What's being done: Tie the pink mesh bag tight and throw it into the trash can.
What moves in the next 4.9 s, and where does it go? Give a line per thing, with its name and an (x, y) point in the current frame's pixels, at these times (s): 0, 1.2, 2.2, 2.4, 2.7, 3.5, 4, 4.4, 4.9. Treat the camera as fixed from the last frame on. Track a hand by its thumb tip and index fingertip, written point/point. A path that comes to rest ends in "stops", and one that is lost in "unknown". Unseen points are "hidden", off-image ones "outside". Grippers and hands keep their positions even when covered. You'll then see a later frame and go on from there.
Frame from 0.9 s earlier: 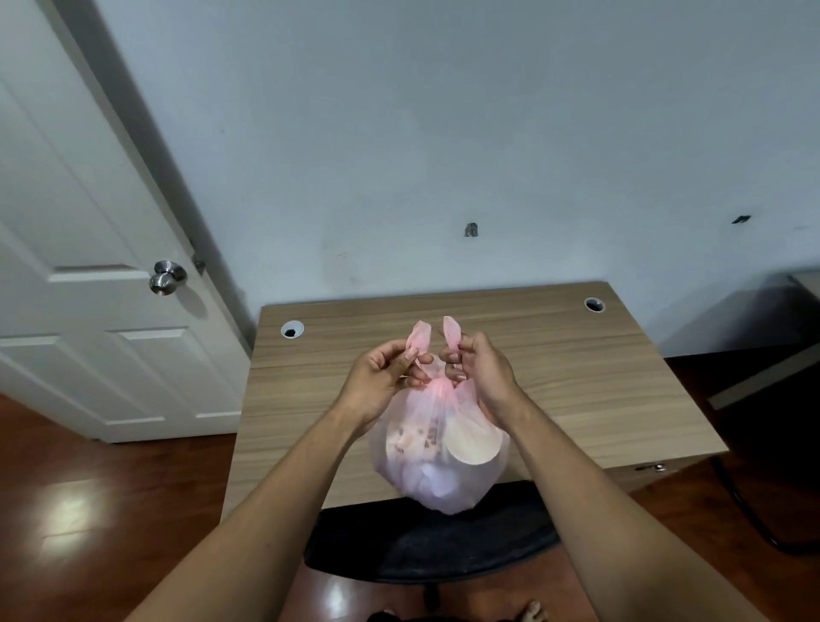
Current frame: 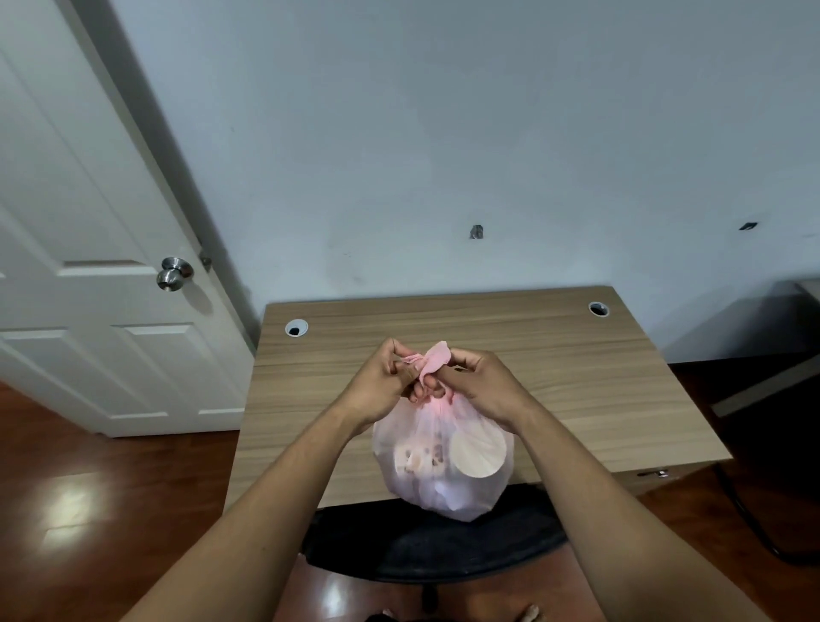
pink mesh bag of trash: (443, 449) (431, 437) (412, 443) (410, 451) (424, 447) (423, 437) (373, 476) (218, 607) outside
left hand: (416, 366)/(413, 363) (417, 366)/(411, 366) (384, 416)/(378, 423) (378, 416)/(371, 424) (388, 424)/(407, 410) (403, 404)/(397, 426) (341, 452)/(343, 456) (164, 618)/(173, 595) outside
right hand: (429, 377)/(426, 375) (439, 363)/(433, 395) (442, 414)/(440, 435) (445, 413)/(456, 443) (442, 388)/(427, 407) (428, 379)/(408, 378) (356, 444)/(339, 428) (193, 564)/(168, 556) outside

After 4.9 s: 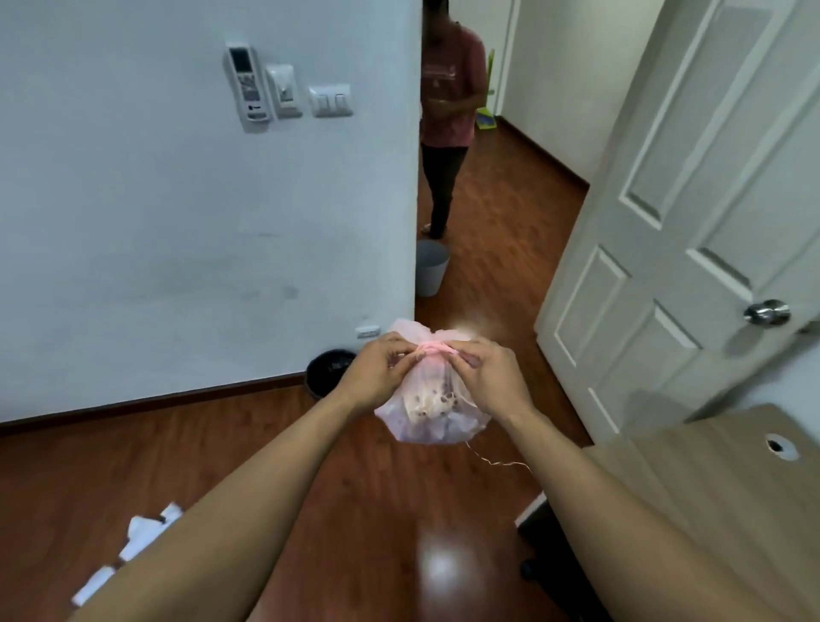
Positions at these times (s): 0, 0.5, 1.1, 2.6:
pink mesh bag of trash: (430, 390) (331, 349) (301, 307) (307, 322)
left hand: (422, 350)/(428, 355) (323, 322)/(320, 321) (293, 301)/(290, 301) (297, 324)/(299, 323)
right hand: (445, 355)/(436, 340) (344, 315)/(336, 311) (312, 292)/(308, 291) (319, 317)/(320, 319)

